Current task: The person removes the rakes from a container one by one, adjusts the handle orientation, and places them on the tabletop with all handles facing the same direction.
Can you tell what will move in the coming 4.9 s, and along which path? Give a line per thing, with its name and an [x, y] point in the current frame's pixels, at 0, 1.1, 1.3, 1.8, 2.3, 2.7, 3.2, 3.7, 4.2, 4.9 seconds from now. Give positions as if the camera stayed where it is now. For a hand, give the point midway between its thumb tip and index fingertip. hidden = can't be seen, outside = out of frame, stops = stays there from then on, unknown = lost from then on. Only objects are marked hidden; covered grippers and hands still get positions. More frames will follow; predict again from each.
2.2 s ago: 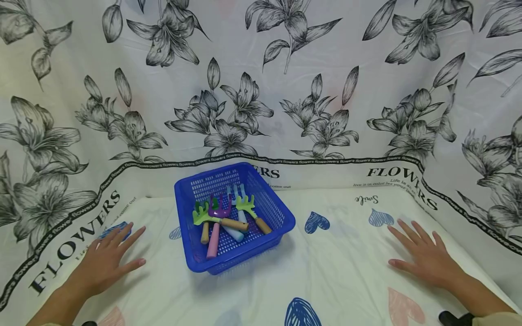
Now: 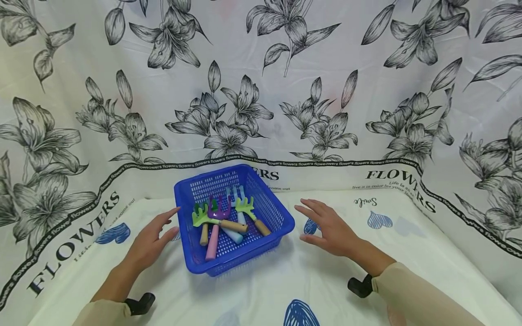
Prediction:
right hand: [292, 223] [254, 210] [246, 208] [237, 206] [228, 217] [227, 233] [230, 239] [229, 232] [229, 238] [234, 227]

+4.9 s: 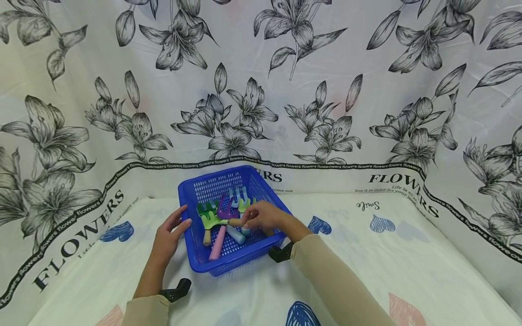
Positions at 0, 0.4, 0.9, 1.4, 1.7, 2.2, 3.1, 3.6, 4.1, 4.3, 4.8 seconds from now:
light green rake with wooden handle: [226, 222] [231, 221] [244, 211] [264, 197] [275, 194] [298, 187] [312, 206] [304, 208] [300, 208] stops
right hand: [238, 227] [243, 219] [258, 206] [280, 195] [293, 190] [313, 190] [320, 208] [309, 219] [300, 223] stops

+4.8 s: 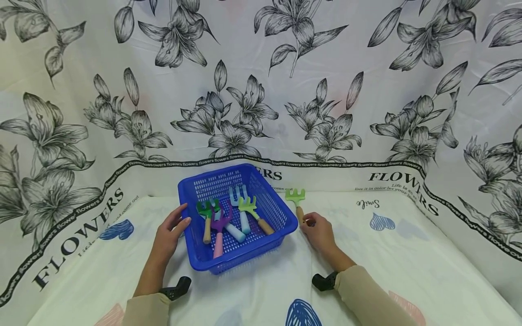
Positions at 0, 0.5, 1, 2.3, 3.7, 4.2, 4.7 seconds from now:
right hand: [298, 223] [302, 219] [302, 201] [255, 191] [239, 216] [237, 225] [236, 228]

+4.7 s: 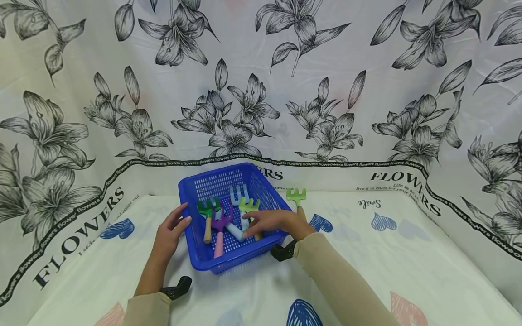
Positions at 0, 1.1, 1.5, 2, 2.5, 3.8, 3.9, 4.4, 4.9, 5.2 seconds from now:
light green rake with wooden handle: [253, 217] [249, 218] [249, 211] [253, 207] [253, 204] [275, 184] [280, 184] [303, 197] [323, 208] [326, 208]
right hand: [236, 228] [233, 226] [235, 216] [244, 206] [250, 199] [289, 192] [294, 192] [316, 205] [335, 214] [335, 218]

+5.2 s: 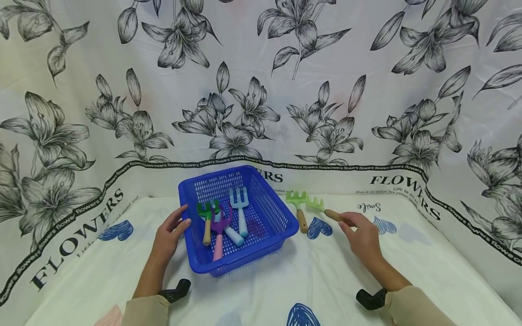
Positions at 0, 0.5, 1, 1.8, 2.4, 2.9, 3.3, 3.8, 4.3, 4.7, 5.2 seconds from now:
right hand: [335, 221] [327, 228] [325, 230] [322, 223] [313, 211] [295, 201] [276, 197] [247, 202] [231, 215] [227, 233] [228, 238]

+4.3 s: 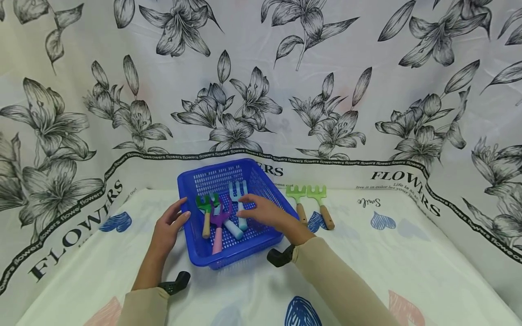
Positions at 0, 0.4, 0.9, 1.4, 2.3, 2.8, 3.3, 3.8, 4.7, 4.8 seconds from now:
light blue rake: [241, 205] [241, 205] [243, 205] [244, 206] [247, 199] [250, 195] [250, 195] [252, 195] [271, 196] [271, 196]
right hand: [231, 209] [227, 227] [228, 233] [228, 231] [237, 206] [244, 198] [246, 191] [252, 193] [283, 191] [282, 192]

